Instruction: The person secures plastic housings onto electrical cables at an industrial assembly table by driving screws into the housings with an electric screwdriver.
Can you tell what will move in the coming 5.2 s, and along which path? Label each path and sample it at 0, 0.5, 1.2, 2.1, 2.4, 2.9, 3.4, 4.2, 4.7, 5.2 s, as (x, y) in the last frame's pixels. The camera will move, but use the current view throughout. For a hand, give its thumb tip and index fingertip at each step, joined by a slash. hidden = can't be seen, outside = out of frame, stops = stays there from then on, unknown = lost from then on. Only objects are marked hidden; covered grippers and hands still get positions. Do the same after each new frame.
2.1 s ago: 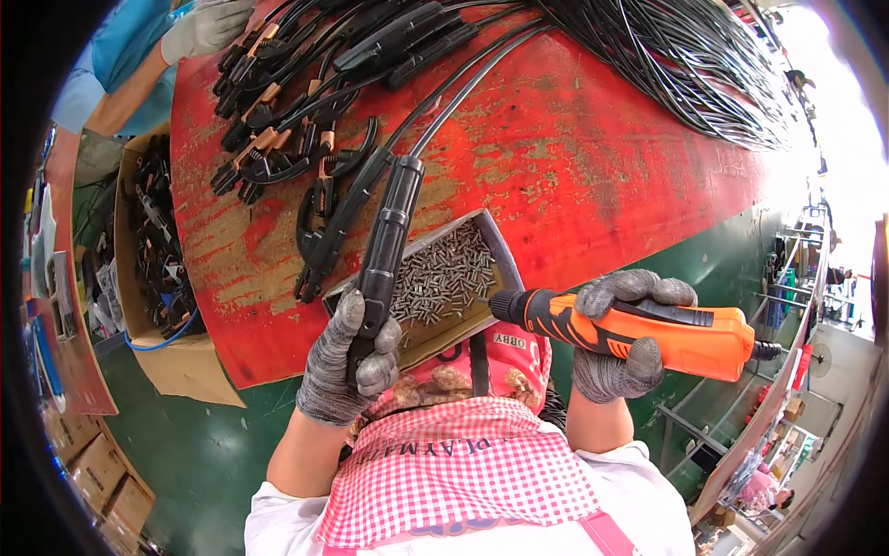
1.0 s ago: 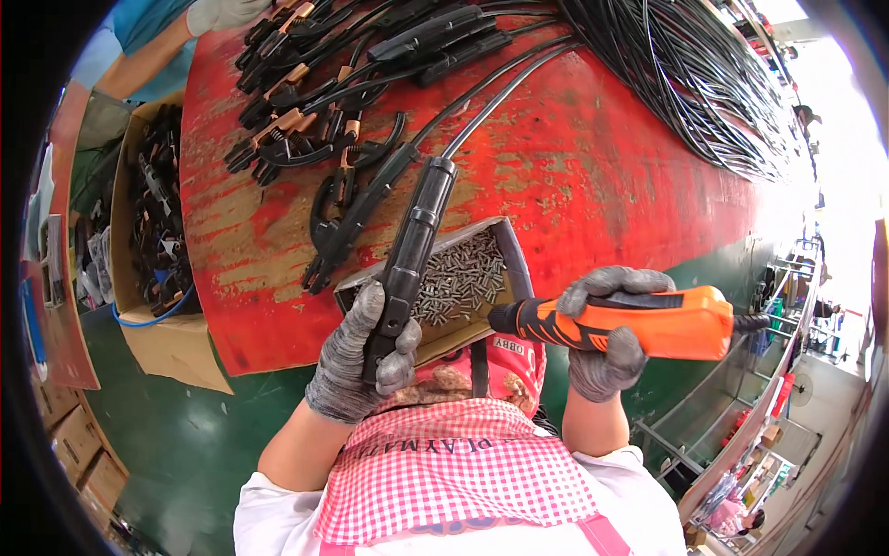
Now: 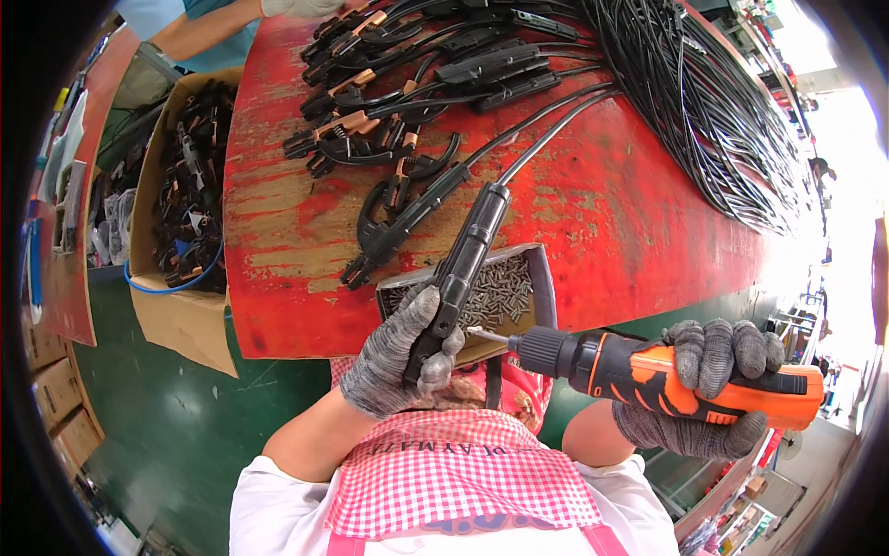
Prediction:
orange electric screwdriver: (667, 378) (643, 361) (655, 386) (671, 351) (672, 339) (633, 314) (650, 331) (618, 326) (625, 315) (670, 368)
black electrode holder with cable: (460, 278) (458, 276) (466, 281) (416, 240) (448, 224) stops
black electrode holder with cable: hidden hidden hidden (365, 147) (365, 132) (527, 203) (578, 240) (558, 255) (491, 241) (476, 242)
left hand: (422, 289)/(454, 298) (432, 292)/(453, 296) (443, 299)/(457, 287) (394, 292)/(385, 243) (325, 154)/(325, 109) (487, 299)/(491, 269) (555, 147)/(576, 173) (584, 189)/(578, 223) (470, 235)/(510, 247) (438, 255)/(477, 261)
right hand: (754, 422)/(772, 349) (731, 409)/(752, 315) (703, 459)/(740, 360) (709, 378)/(708, 311) (687, 358)/(687, 298) (611, 338)/(605, 294) (644, 357)/(625, 315) (613, 348)/(590, 304) (635, 312)/(614, 281) (671, 377)/(675, 330)

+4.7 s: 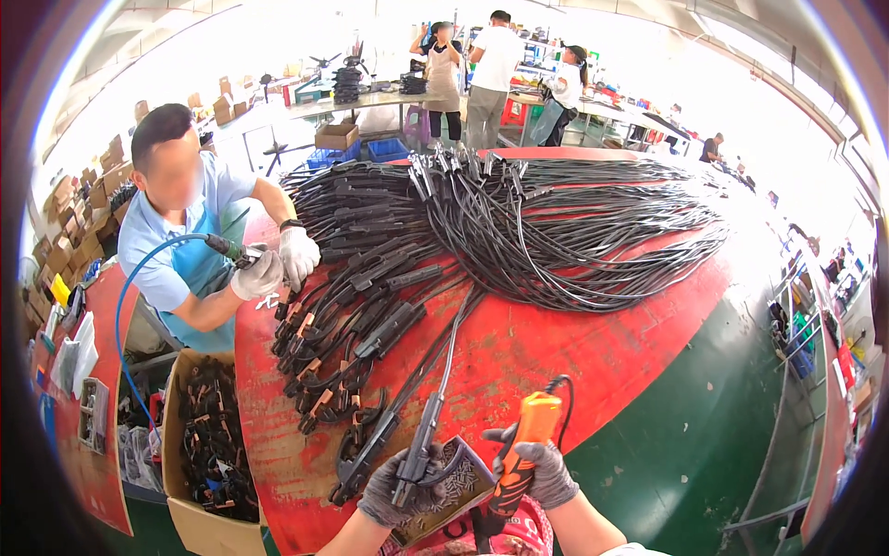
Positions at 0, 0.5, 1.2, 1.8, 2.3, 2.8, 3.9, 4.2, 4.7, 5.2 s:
orange electric screwdriver: (524, 452) (557, 466) (532, 473) (525, 467) (535, 471) (524, 462) (493, 451) (477, 451) (535, 456) (538, 426)
black electrode holder with cable: (418, 448) (410, 451) (427, 462) (427, 461) (435, 463) (435, 463) (441, 465) (445, 465) (434, 461) (388, 433)
left hand: (403, 448)/(431, 447) (390, 465)/(415, 462) (407, 472)/(430, 471) (409, 471)/(430, 470) (418, 473)/(439, 478) (423, 474)/(434, 478) (426, 473)/(438, 481) (429, 474)/(441, 482) (424, 472)/(435, 475) (384, 466)/(380, 444)
right hand: (524, 447)/(509, 436) (553, 471)/(555, 441) (535, 482)/(541, 445) (525, 474)/(530, 437) (587, 466)/(576, 422) (567, 462)/(561, 413) (513, 466)/(505, 412) (485, 482)/(478, 436) (582, 451)/(568, 415) (538, 440)/(523, 412)

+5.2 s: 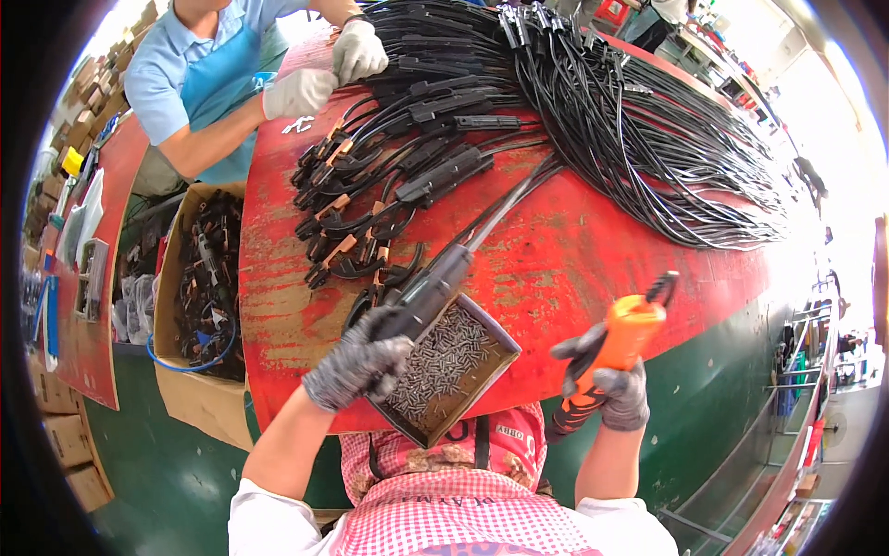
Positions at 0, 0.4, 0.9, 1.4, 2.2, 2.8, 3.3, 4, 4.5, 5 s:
orange electric screwdriver: (608, 354) (499, 404) (498, 454) (506, 456) (491, 415) (603, 403) (622, 371) (594, 356) (593, 358) (588, 366)
small cardboard box of screws: (444, 364) (449, 372) (454, 392) (490, 401) stops
black electrode holder with cable: (420, 306) (436, 320) (424, 333) (378, 286) stops
black electrode holder with cable: hidden hidden hidden (369, 244) (369, 244) (354, 230) (501, 293) (573, 332) (542, 315) (545, 325)
left hand: (406, 350)/(405, 316) (428, 362)/(422, 329) (422, 361)/(415, 309) (367, 332)/(359, 288) (329, 285)/(317, 253) (310, 262)/(300, 237) (412, 306)/(418, 313) (538, 353)/(553, 364) (521, 213)/(525, 233) (520, 252)/(536, 264)
right hand: (605, 373)/(594, 329) (515, 428)/(494, 391) (506, 474)/(490, 434) (509, 471)/(498, 438) (486, 442)/(486, 417) (582, 427)/(580, 394) (645, 351)/(623, 337) (601, 365)/(572, 340) (597, 368)/(566, 371) (593, 384)/(563, 351)

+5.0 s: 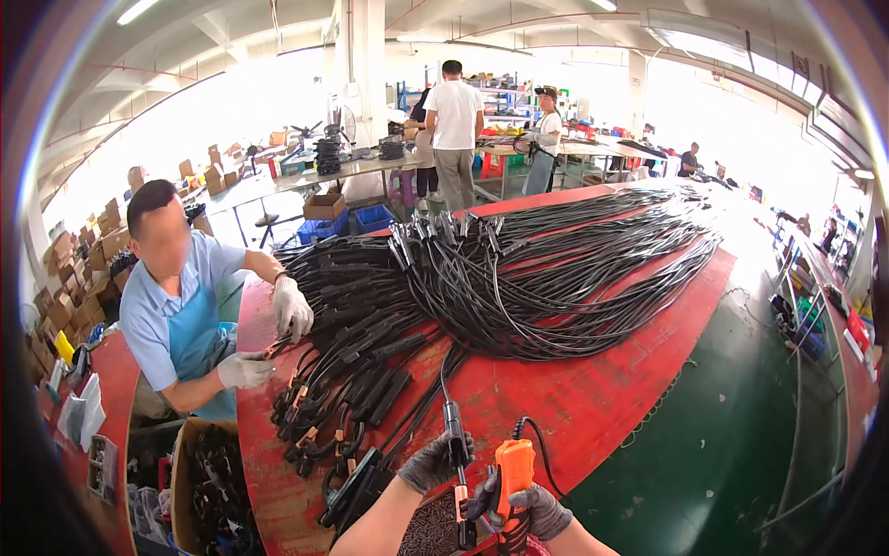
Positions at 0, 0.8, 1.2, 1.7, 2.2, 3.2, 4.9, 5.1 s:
orange electric screwdriver: (513, 489) (500, 498) (501, 502) (545, 499) (544, 507) (515, 506) (429, 491) (434, 479)
black electrode holder with cable: (460, 475) (446, 489) (445, 499) (406, 502) stops
left hand: (446, 433)/(466, 436) (450, 461)/(459, 476) (433, 489)/(470, 494) (389, 509)/(421, 506) (400, 509)/(415, 511) (395, 511)/(412, 508) (401, 509)/(415, 516) (401, 508)/(415, 515)
right hand: (518, 500)/(491, 487) (499, 501)/(478, 494) (503, 496)/(481, 489) (554, 494)/(549, 468) (555, 507)/(563, 470) (518, 510)/(527, 471) (431, 517)/(425, 467) (428, 510)/(421, 469)

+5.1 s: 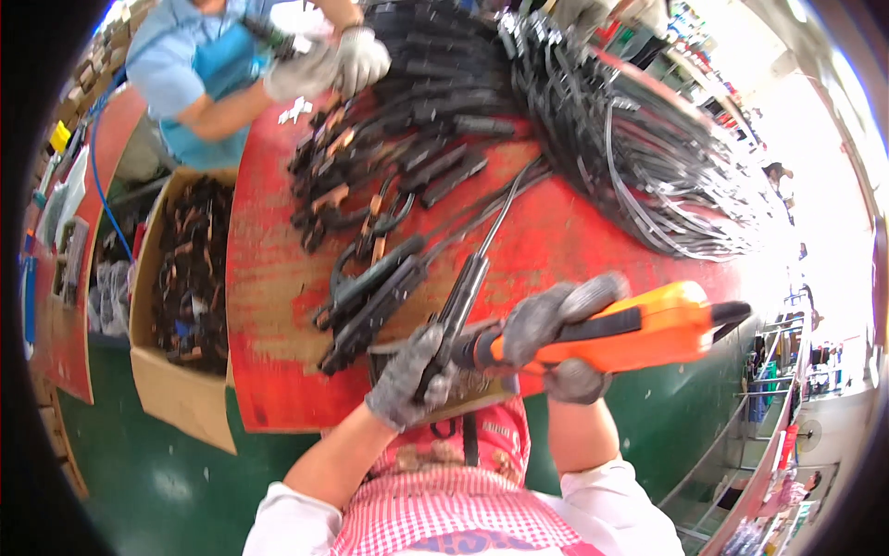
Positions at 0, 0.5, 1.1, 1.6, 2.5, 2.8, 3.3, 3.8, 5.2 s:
orange electric screwdriver: (597, 336) (617, 352) (586, 367) (517, 374) (571, 397) (580, 400) (574, 391) (579, 397) (580, 387)
black electrode holder with cable: (456, 320) (461, 328) (424, 294) (422, 313) stops
black electrode holder with cable: hidden hidden hidden hidden (352, 225) (352, 225) (352, 220) (357, 193) (518, 326)
left hand: (434, 331)/(445, 345) (436, 335)/(454, 360) (391, 347)/(396, 301) (374, 403)/(347, 361) (308, 303)/(304, 285) (361, 259)/(351, 255) (372, 256)/(351, 234) (336, 227)/(322, 217) (517, 318)/(515, 326)
right hand: (572, 382)/(573, 311) (597, 380)/(602, 323) (577, 385)/(565, 366) (519, 425)/(503, 396) (561, 401)/(554, 377) (573, 402)/(566, 374) (564, 392)/(556, 367) (571, 402)/(562, 377) (581, 390)/(564, 358)

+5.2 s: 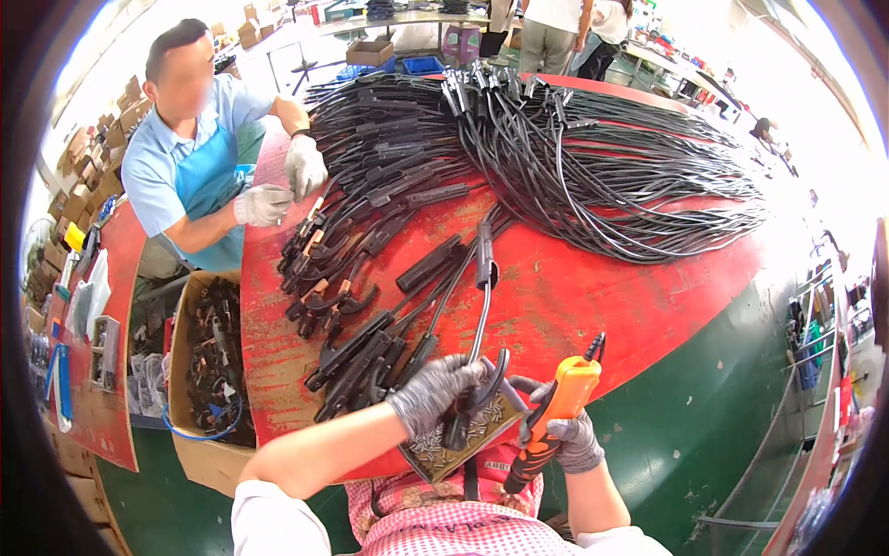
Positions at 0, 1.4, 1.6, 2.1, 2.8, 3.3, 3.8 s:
orange electric screwdriver: (553, 421) (503, 392) (533, 408) (590, 421) (548, 411) (559, 416) (543, 395)
black electrode holder with cable: (469, 375) (455, 364) (426, 357) (430, 362) (428, 375) stops
left hand: (483, 366)/(485, 374) (446, 361)/(464, 365) (399, 368)/(432, 363) (400, 384)/(420, 386) (407, 387)/(434, 388) (404, 385)/(435, 390) (406, 384)/(436, 404)
right hand: (550, 425)/(536, 395) (504, 382)/(480, 371) (534, 391)/(514, 383) (597, 429)/(613, 388) (539, 415)/(564, 374) (594, 422)/(604, 372) (590, 395)/(598, 339)

